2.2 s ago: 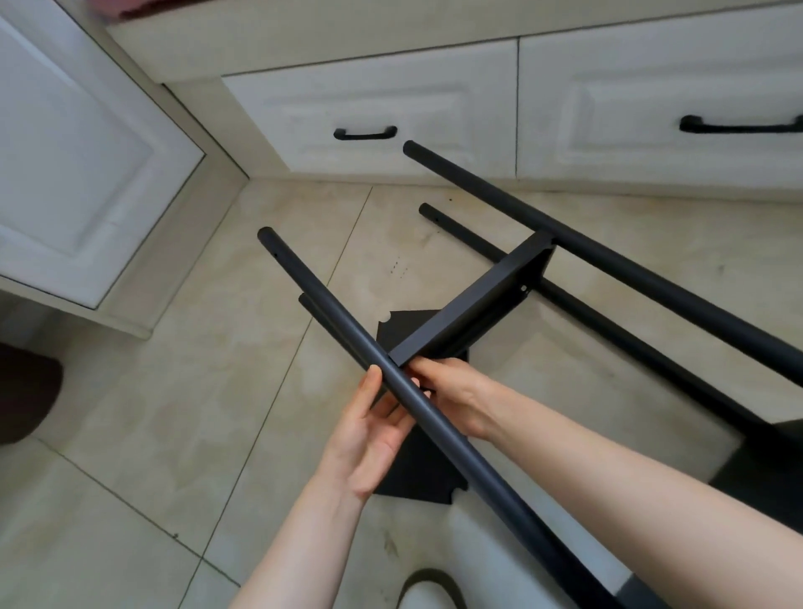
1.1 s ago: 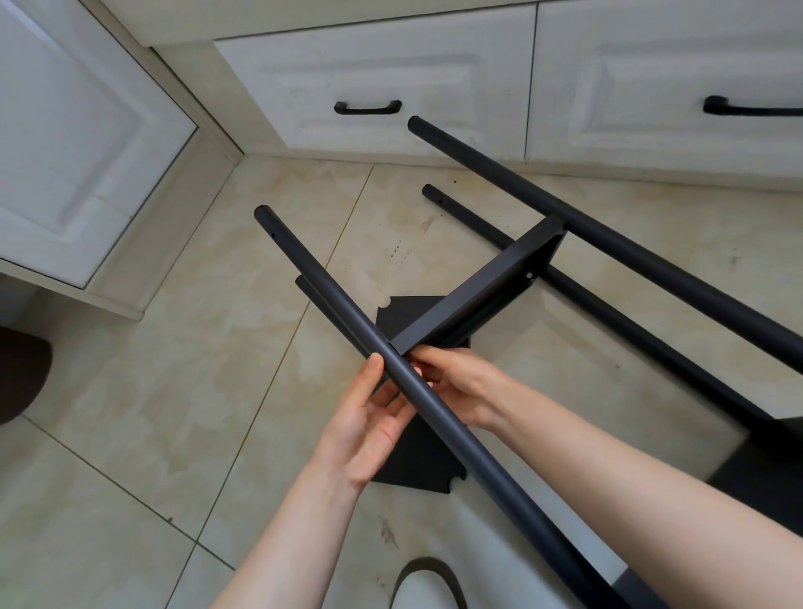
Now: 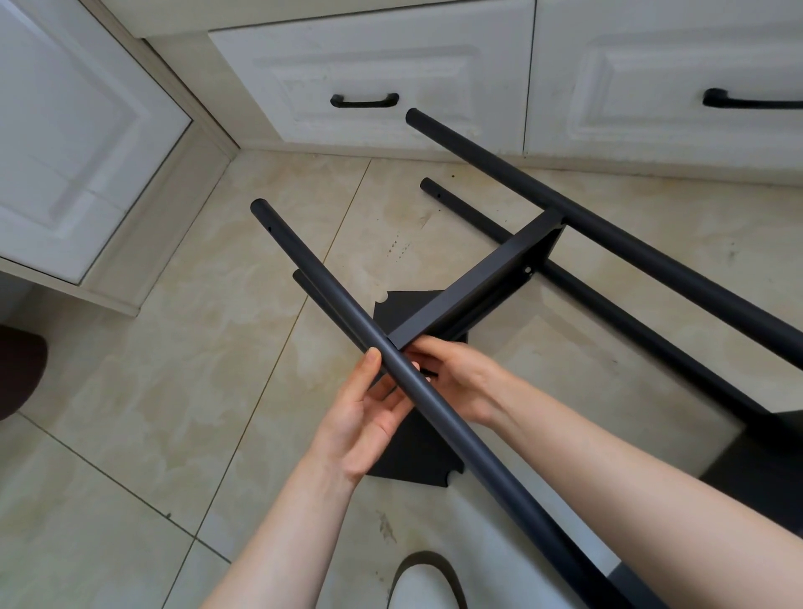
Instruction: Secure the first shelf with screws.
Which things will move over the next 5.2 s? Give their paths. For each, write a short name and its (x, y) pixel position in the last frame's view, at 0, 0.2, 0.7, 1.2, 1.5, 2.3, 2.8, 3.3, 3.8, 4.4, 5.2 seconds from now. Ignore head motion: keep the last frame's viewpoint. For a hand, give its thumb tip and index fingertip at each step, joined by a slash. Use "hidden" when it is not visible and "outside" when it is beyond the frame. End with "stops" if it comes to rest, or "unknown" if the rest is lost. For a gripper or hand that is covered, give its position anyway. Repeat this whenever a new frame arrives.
left hand: (382, 353)/(403, 347) (383, 352)/(405, 347) (382, 353)/(404, 347) (382, 353)/(403, 346) (382, 353)/(403, 347) (382, 353)/(403, 347) (383, 353)/(404, 346) (382, 352)/(402, 346) (383, 353)/(401, 345) (382, 353)/(398, 346) (396, 334)/(406, 339)
right hand: (401, 343)/(389, 353) (399, 346)/(390, 361) (395, 341)/(387, 359) (401, 341)/(389, 354) (396, 344)/(388, 358) (399, 346)/(389, 355) (402, 348)/(390, 354) (400, 346)/(391, 355) (399, 344)/(390, 352) (398, 350)/(397, 355) (424, 291)/(413, 321)

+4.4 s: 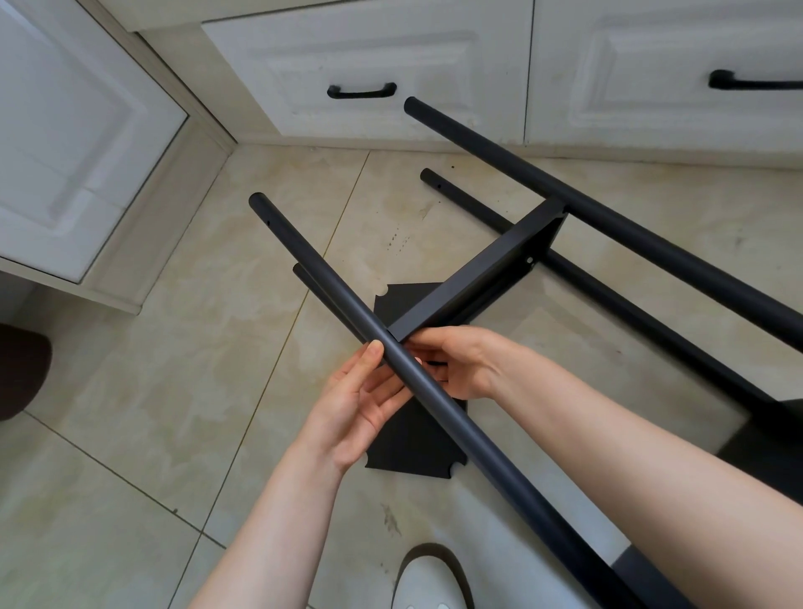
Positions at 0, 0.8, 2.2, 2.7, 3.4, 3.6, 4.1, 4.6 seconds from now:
black metal shelf rack: (479, 275) (479, 267) (474, 271) (476, 271) (478, 255) (486, 232) (520, 167) (708, 43)
left hand: (383, 346)/(399, 339) (397, 327)/(407, 332) (378, 333)/(402, 338) (379, 331)/(400, 337) (401, 345)/(404, 338) (397, 337)/(399, 320) (361, 325)/(355, 264) (381, 354)/(361, 226)
right hand: (399, 344)/(398, 349) (425, 284)/(414, 314) (397, 338)/(399, 348) (437, 321)/(422, 312) (444, 273)/(442, 277) (448, 256)/(450, 260) (465, 185)/(463, 183) (605, 223)/(613, 186)

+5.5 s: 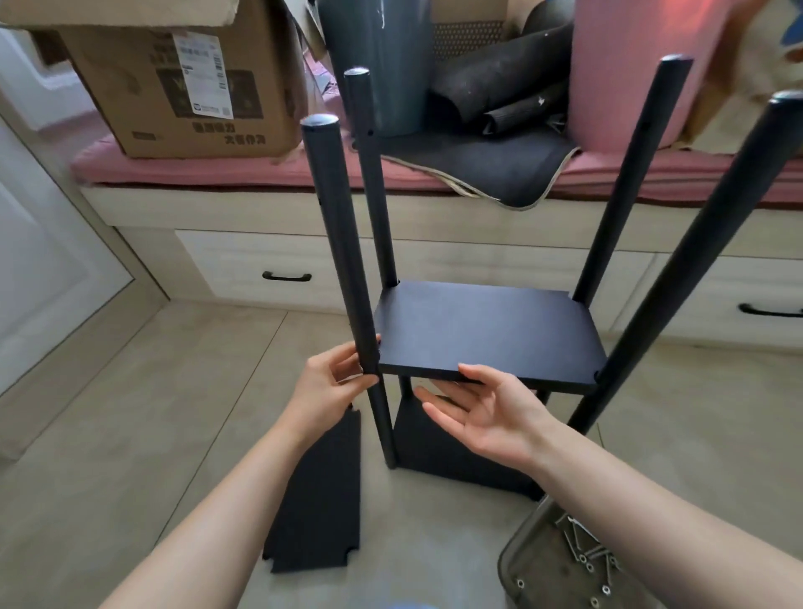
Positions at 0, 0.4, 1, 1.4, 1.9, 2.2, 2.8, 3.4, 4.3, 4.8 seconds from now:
black metal shelf rack: (483, 329) (457, 313) (461, 318) (444, 324) (418, 335) (420, 336) (423, 329) (424, 334) (412, 321) (450, 323)
left hand: (372, 380)/(376, 338) (347, 338)/(344, 314) (495, 352)/(491, 349) (463, 367)/(470, 358) (404, 373)/(417, 371) (406, 371)/(416, 371) (409, 353)/(410, 351) (411, 362)/(412, 356) (433, 399)/(447, 378) (539, 423)/(508, 377)
right hand: (451, 372)/(437, 368) (462, 383)/(446, 382) (587, 346)/(584, 307) (524, 376)/(511, 344) (449, 385)/(439, 392) (535, 375)/(547, 353) (521, 327)/(519, 311) (519, 338)/(523, 332) (438, 371)/(447, 372) (544, 365)/(533, 357)

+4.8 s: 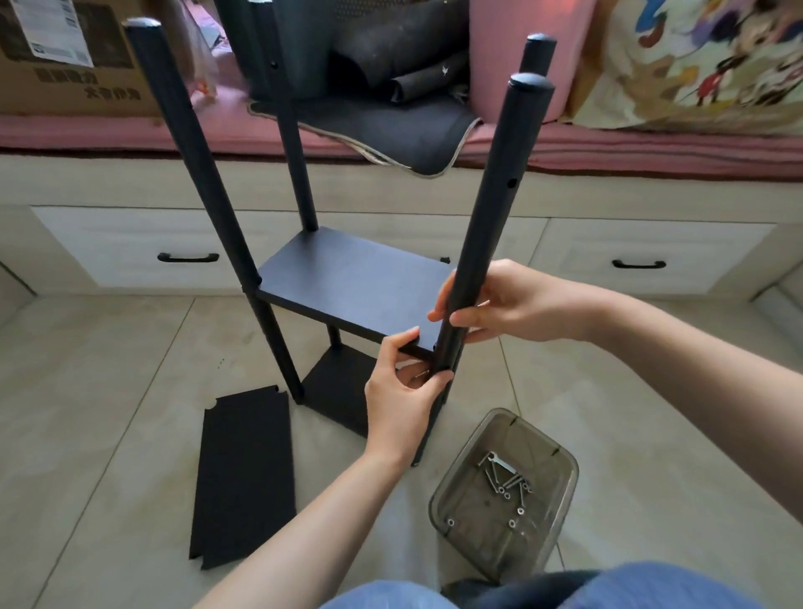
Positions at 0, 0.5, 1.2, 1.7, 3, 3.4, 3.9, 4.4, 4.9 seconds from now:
black metal shelf rack: (364, 286) (392, 280) stops
left hand: (453, 373)/(423, 334) (489, 350)/(460, 318) (492, 357)/(469, 324) (491, 358)/(466, 321) (483, 358)/(469, 328) (464, 342)/(465, 327) (466, 340)/(466, 326) (468, 336)/(467, 321) (467, 332)/(464, 319)
right hand: (452, 316)/(442, 310) (518, 308)/(516, 301) (511, 468)/(517, 475) (492, 472)/(494, 471) (506, 368)/(503, 376) (503, 365)/(498, 374) (500, 373)/(493, 365) (508, 362)/(503, 351) (502, 360)/(501, 353)

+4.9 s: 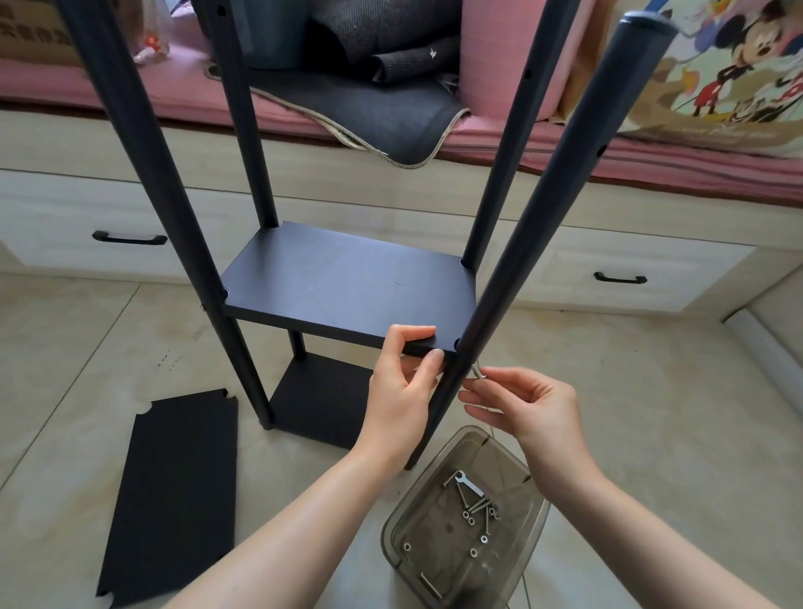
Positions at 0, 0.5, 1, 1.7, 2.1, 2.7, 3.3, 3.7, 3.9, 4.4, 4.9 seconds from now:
silver screw: (477, 372) (477, 369) (476, 366) (485, 370) (483, 369) (489, 371) (487, 379) (486, 380) (469, 390) (481, 391) (492, 387)
left hand: (438, 347)/(436, 332) (439, 346)/(437, 333) (438, 347)/(438, 332) (454, 350)/(441, 322) (456, 352)/(441, 326) (455, 353)/(440, 330) (452, 360)/(437, 333) (452, 360)/(438, 335) (453, 366)/(439, 341) (462, 376)/(445, 348) (465, 370)/(450, 345)
right hand: (477, 382)/(476, 373) (485, 374)/(472, 378) (479, 375)/(468, 376) (492, 375)/(480, 385) (485, 380)/(478, 377) (493, 380)/(482, 379) (488, 390)/(478, 388) (487, 388)/(473, 400) (466, 390)/(467, 413) (476, 391)/(472, 402) (484, 398)/(485, 407)

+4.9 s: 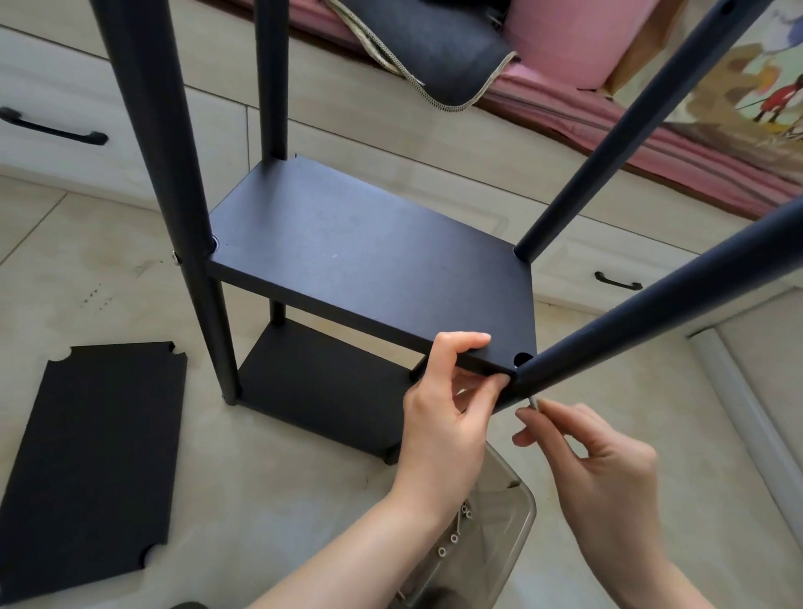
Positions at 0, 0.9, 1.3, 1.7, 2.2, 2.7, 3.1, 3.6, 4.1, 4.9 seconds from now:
black metal shelf rack: (376, 257) (405, 259) (396, 257) (387, 259) (383, 259) (382, 259) (377, 258) stops
silver screw: (532, 402) (523, 404) (517, 412) (508, 404) hidden hidden hidden hidden hidden hidden
left hand: (501, 376)/(495, 346) (481, 392)/(526, 363) (480, 367)/(496, 345) (475, 363)/(499, 342) (478, 358)/(476, 331) (482, 364)/(471, 334) (475, 360)/(466, 345) (473, 361)/(462, 352) (471, 367)/(464, 359) (476, 369)/(463, 357)
right hand: (521, 414)/(520, 424) (521, 397)/(507, 429) (507, 407)/(495, 433) (493, 410)/(504, 436) (492, 409)/(499, 428) (495, 411)/(497, 423) (492, 410)/(496, 419) (489, 407)/(492, 420) (500, 407)/(487, 450) (492, 411)/(480, 440)

